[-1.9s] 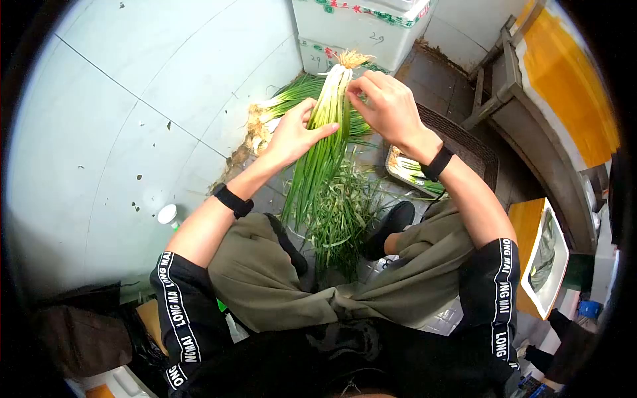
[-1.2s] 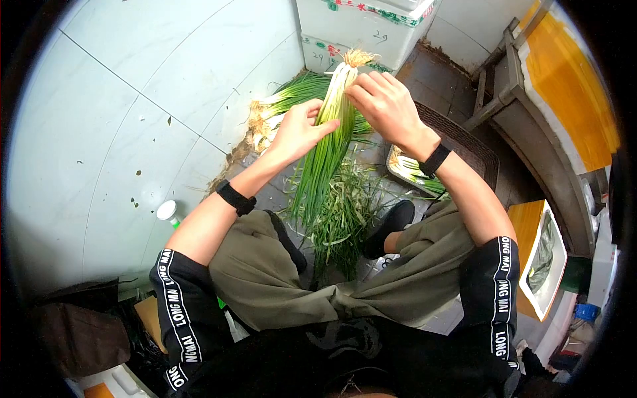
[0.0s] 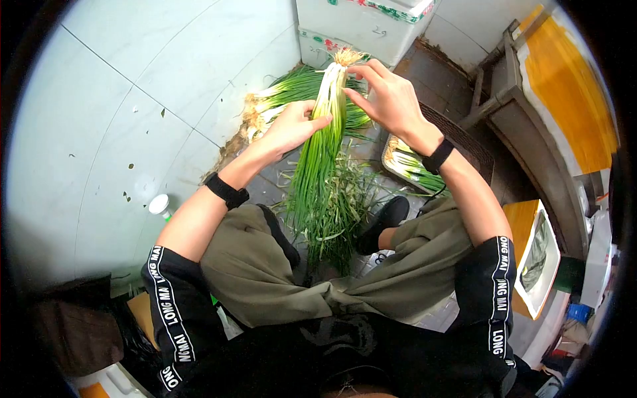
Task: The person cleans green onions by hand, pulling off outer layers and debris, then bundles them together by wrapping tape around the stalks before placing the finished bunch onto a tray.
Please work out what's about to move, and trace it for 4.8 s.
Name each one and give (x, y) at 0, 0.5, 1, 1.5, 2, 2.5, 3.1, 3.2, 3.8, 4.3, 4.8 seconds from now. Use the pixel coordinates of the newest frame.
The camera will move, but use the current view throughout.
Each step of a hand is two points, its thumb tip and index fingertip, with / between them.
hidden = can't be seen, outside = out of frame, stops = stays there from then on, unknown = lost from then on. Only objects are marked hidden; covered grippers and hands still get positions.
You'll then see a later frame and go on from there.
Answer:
bunch of green onions: (325, 131) (328, 132) (319, 132) (320, 131) (323, 132) (316, 132) (304, 131) (302, 131) (299, 135) (294, 133) (283, 132)
left hand: (332, 115)/(333, 113) (337, 120)/(337, 115) (339, 118)/(325, 119) (347, 120)/(337, 107) (341, 126)/(337, 109) (342, 117)/(333, 104) (338, 101)/(331, 94) (336, 101)/(331, 93) (338, 100)/(335, 99) (323, 104)/(322, 100) (312, 109)/(309, 105)
right hand: (354, 83)/(355, 71) (353, 79)/(356, 75) (358, 65)/(363, 61) (349, 75)/(352, 60) (353, 72)/(358, 68) (353, 74)/(357, 71) (343, 71)/(346, 65) (343, 70)/(345, 64) (352, 59)/(350, 51) (366, 86)/(375, 76) (354, 142)/(342, 137)

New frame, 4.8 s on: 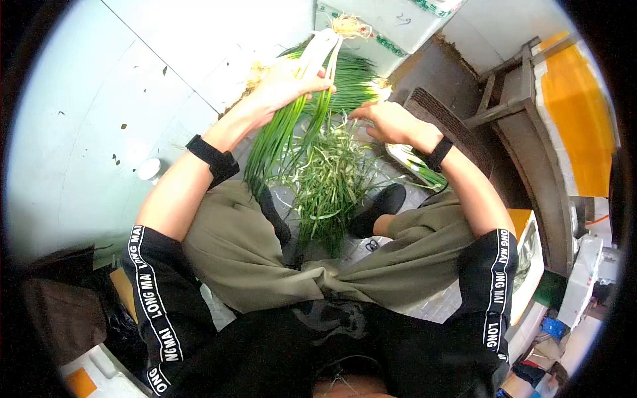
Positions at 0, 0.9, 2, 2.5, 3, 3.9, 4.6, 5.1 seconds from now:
bunch of green onions: (295, 101) (324, 103) (338, 112) (341, 108) (338, 106) (329, 109) (333, 119) (329, 121)
left hand: (331, 81)/(327, 76) (349, 96)/(355, 70) (362, 99)/(360, 79) (357, 91)/(358, 70) (356, 83)/(349, 65) (349, 87)/(345, 72) (359, 95)/(346, 78) (360, 96)/(354, 96)
right hand: (367, 122)/(355, 116) (343, 80)/(355, 69) (367, 60)/(371, 50) (355, 69)/(363, 63) (370, 66)/(371, 43) (375, 48)/(378, 40) (357, 60)/(364, 57) (363, 53)/(368, 49)

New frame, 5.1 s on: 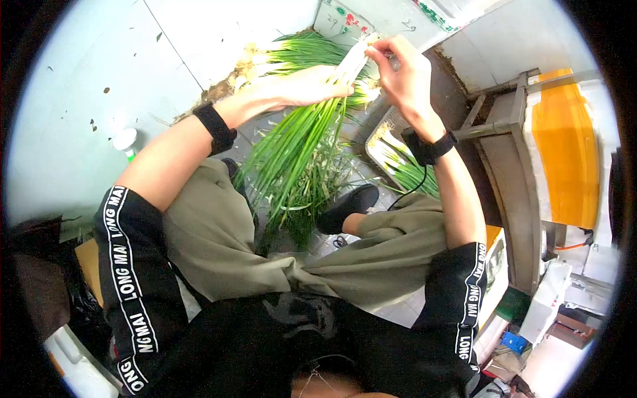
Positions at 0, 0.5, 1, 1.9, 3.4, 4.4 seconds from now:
bunch of green onions: (318, 111) (314, 111) (314, 115) (318, 104) (334, 105) (340, 104)
left hand: (355, 91)/(347, 90) (354, 89)/(342, 92) (349, 98)/(340, 87) (345, 87)/(344, 82) (333, 90)/(348, 62) (352, 72)/(360, 65)
right hand: (368, 49)/(374, 47) (375, 48)/(382, 41) (361, 58)/(369, 49) (367, 108)/(379, 93) (352, 69)/(363, 60) (367, 59)/(375, 52)

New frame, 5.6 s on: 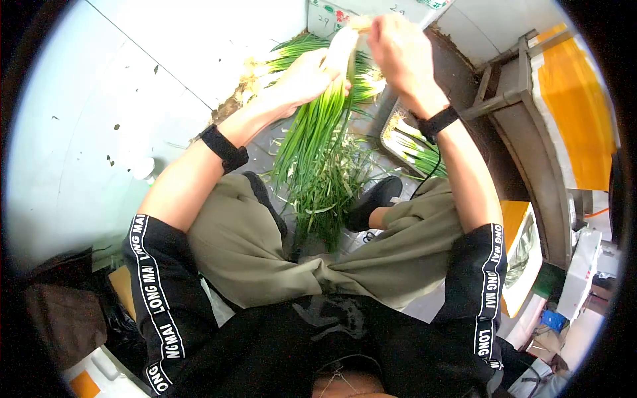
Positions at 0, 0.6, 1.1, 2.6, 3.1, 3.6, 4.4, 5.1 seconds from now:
bunch of green onions: (324, 101) (315, 88) (315, 82) (315, 88) (316, 91) (315, 88) (310, 91) (306, 90)
left hand: (343, 65)/(344, 66) (330, 69)/(326, 59) (317, 59)/(313, 48) (319, 59)/(317, 45) (322, 64)/(320, 50) (314, 57)/(313, 40) (317, 58)/(315, 50) (309, 50)/(312, 43)
right hand: (380, 22)/(387, 21) (362, 110)/(364, 105) (367, 97)/(363, 91) (336, 95)/(337, 107) (334, 104)/(336, 108) (335, 99)/(336, 105) (332, 101)/(330, 103) (327, 106)/(325, 94)

